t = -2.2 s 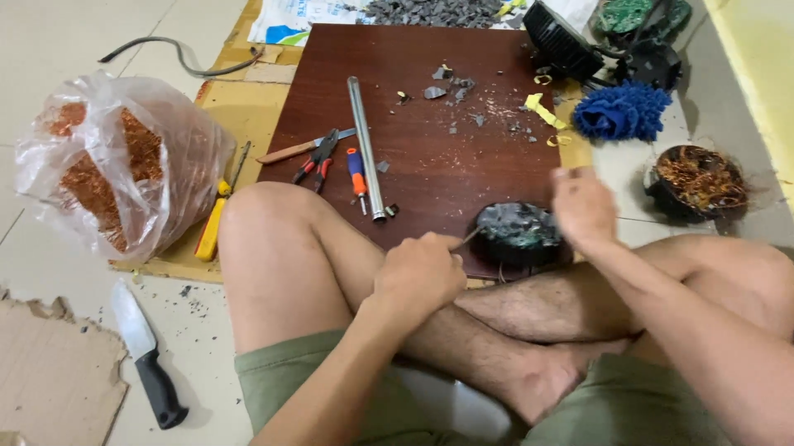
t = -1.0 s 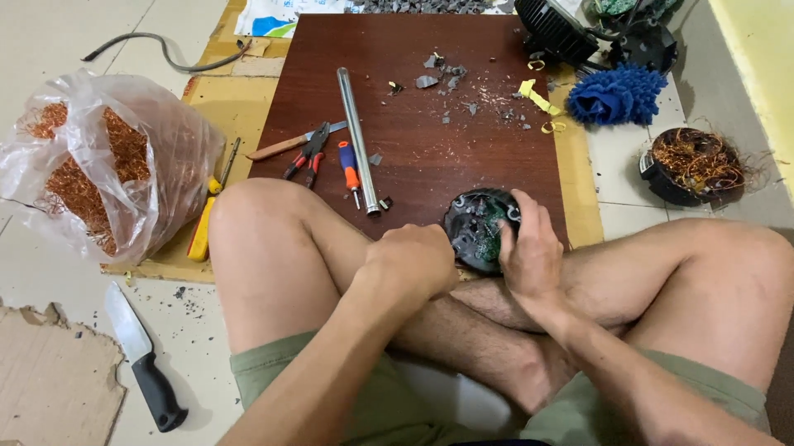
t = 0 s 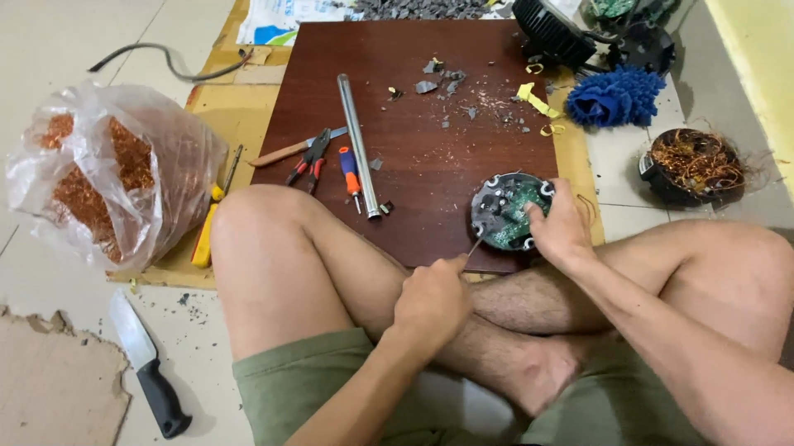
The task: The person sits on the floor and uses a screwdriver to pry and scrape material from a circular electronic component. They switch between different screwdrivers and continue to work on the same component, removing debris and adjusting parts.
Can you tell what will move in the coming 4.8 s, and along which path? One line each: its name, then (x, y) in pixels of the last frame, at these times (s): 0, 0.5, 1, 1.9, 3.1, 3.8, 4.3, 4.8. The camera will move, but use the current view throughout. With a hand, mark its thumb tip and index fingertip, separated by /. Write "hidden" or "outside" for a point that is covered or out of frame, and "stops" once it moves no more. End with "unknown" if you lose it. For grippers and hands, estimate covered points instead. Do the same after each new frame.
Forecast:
round black housing with green circuit board: (511, 213) (514, 215) (504, 221) (495, 230) (504, 227) (513, 215) stops
long screwdriver with blue handle: (464, 260) (469, 260) (452, 244) hidden hidden (478, 264) (476, 250) (473, 248)
left hand: (458, 283)/(466, 264) (455, 288)/(457, 278) (424, 253)/(426, 256) (434, 260)/(432, 254) (471, 262)/(474, 261) (478, 294)/(476, 273) (457, 285)/(466, 270) (461, 258)/(465, 259)
right hand: (529, 205)/(541, 187) (527, 208)/(540, 189) (514, 210)/(521, 181) (507, 192)/(502, 192) (520, 184)/(519, 192) (533, 171)/(536, 181) stops

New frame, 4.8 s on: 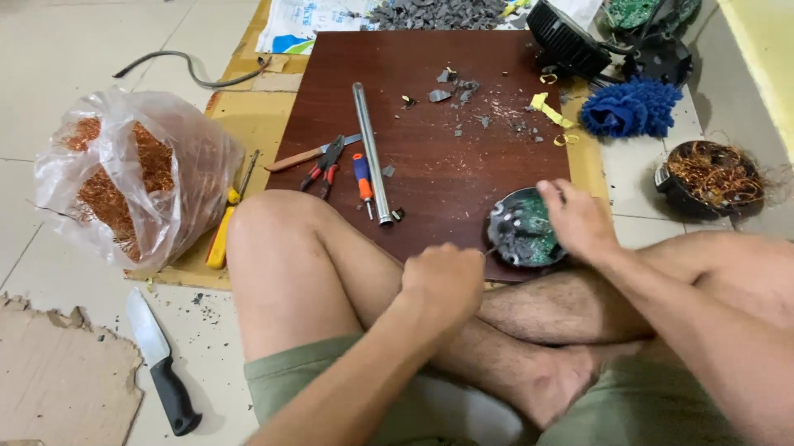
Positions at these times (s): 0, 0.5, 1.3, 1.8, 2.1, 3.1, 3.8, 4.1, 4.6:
long screwdriver with blue handle: (484, 255) (465, 236) (474, 246) (480, 252) (488, 243) (496, 264) (488, 267) (491, 259) (477, 267)
left hand: (472, 265)/(476, 267) (438, 245)/(460, 237) (477, 268)/(473, 266) (467, 270)/(477, 263) (479, 252)/(494, 244) (490, 290)/(498, 264) (477, 301)/(488, 268) (477, 294)/(489, 262) (456, 281)/(472, 275)

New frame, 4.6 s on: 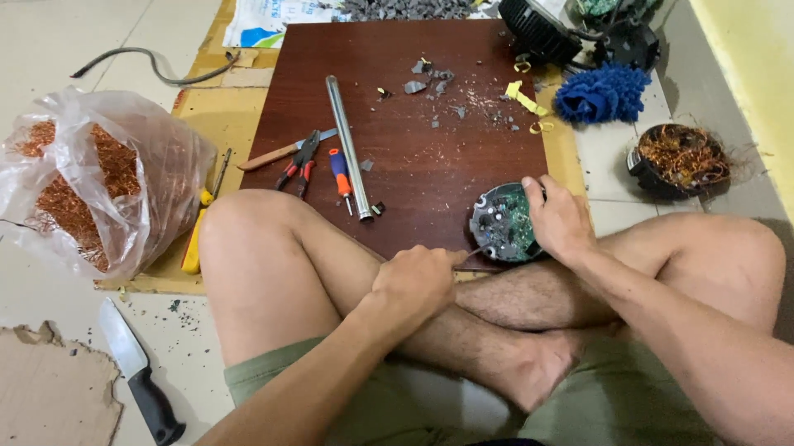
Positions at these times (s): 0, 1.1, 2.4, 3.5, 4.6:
round black housing with green circuit board: (509, 223) (495, 231) (492, 228) (505, 217) (522, 197)
long screwdriver with blue handle: (460, 259) (464, 250) (466, 285) (472, 270) (487, 237)
left hand: (440, 274)/(456, 268) (442, 275)/(456, 270) (447, 321)/(441, 316) (462, 280)/(458, 279) (481, 254)/(488, 239)
right hand: (525, 183)/(531, 188) (511, 190)/(521, 197) (518, 192)/(523, 197) (536, 187)/(538, 192) (544, 189)/(560, 187)

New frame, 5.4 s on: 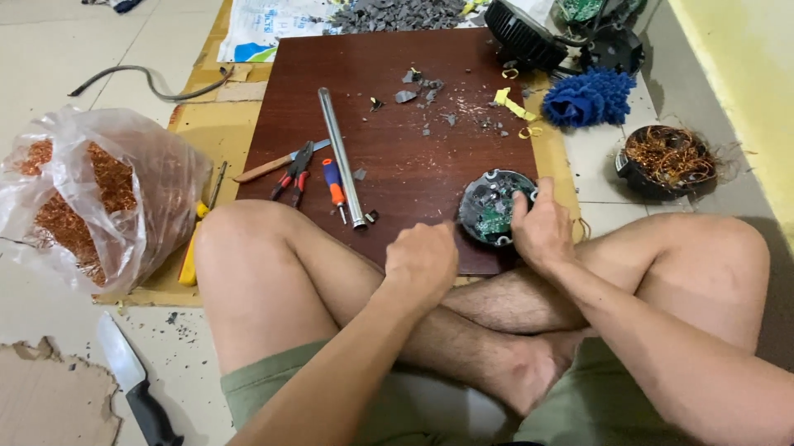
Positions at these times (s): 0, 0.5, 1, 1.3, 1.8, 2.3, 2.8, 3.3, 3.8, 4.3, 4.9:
round black housing with green circuit board: (498, 209) (503, 127) (495, 139) (526, 203) (514, 224) (506, 229) (505, 236) (509, 226) (509, 226) (511, 222) (517, 223)
long screwdriver with blue handle: (453, 225) (403, 204) (406, 211) (430, 240) (450, 243) (453, 247) (455, 252) (458, 256) (450, 270) (462, 250) (460, 269)
left hand: (439, 245)/(443, 246) (397, 205)/(402, 199) (407, 216)/(409, 207) (427, 251)/(441, 239) (422, 256)/(428, 265) (414, 255)/(413, 259) (458, 253)/(447, 255) (445, 273)/(446, 271) (438, 286)/(452, 281) (436, 273)/(440, 274) (445, 281)/(459, 279)
right hand: (512, 197)/(527, 190) (489, 143)/(525, 125) (494, 135)/(520, 129) (540, 160)/(560, 180) (519, 184)/(521, 186) (501, 193)/(503, 194) (492, 194)/(491, 192) (501, 189)/(499, 188) (510, 187)/(510, 185) (517, 186)/(515, 184) (521, 187)/(535, 179)

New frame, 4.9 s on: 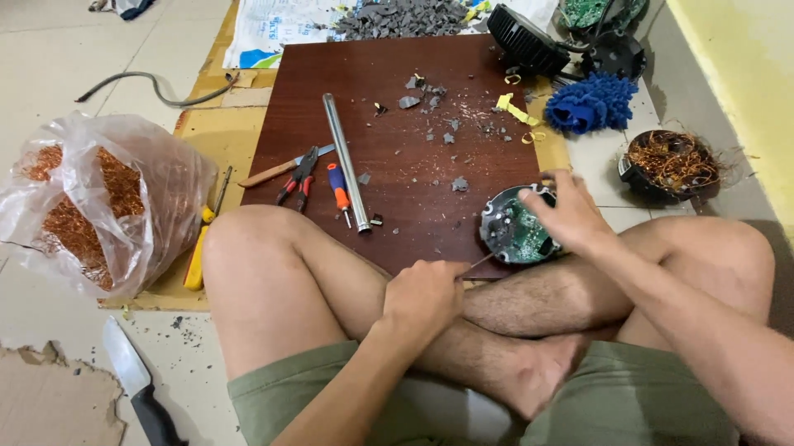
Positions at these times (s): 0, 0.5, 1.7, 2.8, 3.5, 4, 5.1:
round black housing with green circuit board: (520, 225) (520, 219) (501, 234) (500, 234) (495, 239) (499, 237) (503, 232)
left hand: (449, 284)/(463, 282) (449, 288)/(464, 281) (449, 281)/(450, 285) (454, 278)/(448, 282) (464, 275)/(453, 277) (464, 268)/(468, 274) (479, 292)/(480, 295)
right hand: (523, 190)/(537, 182) (506, 238)/(511, 237) (507, 186)/(505, 193) (510, 189)/(509, 194) (498, 196)/(501, 199) (503, 191)/(508, 198) (520, 184)/(526, 193)

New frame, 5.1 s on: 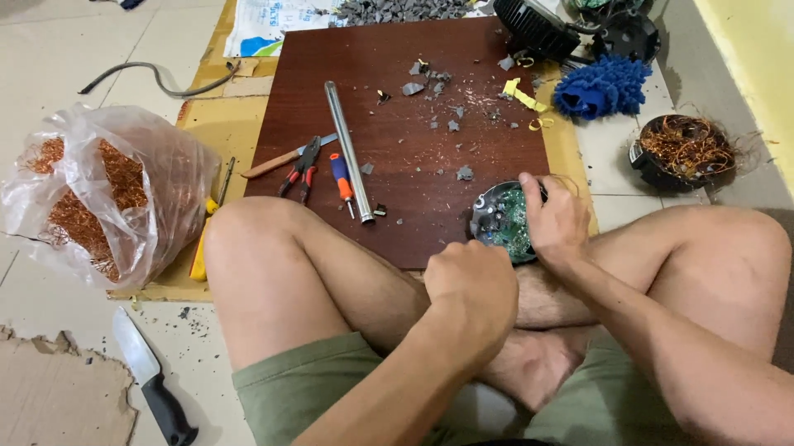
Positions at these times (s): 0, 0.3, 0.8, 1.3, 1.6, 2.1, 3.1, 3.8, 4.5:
long screwdriver with blue handle: hidden hidden hidden (479, 267) (454, 274) (446, 266) (430, 251) hidden hidden
left hand: (480, 285)/(482, 287) (460, 275)/(469, 281) (464, 245)/(462, 254) (456, 295)/(457, 297) (444, 287)/(455, 280) (459, 276)/(462, 280) (420, 252)/(431, 252) (452, 277)/(457, 283) (463, 266)/(467, 273)
right hand: (524, 173)/(531, 183) (519, 177)/(526, 187) (516, 179)/(521, 186) (529, 176)/(535, 184) (509, 184)/(516, 179) (516, 182)/(523, 190) (507, 185)/(513, 190) (519, 179)/(524, 186) (520, 179)/(523, 187)

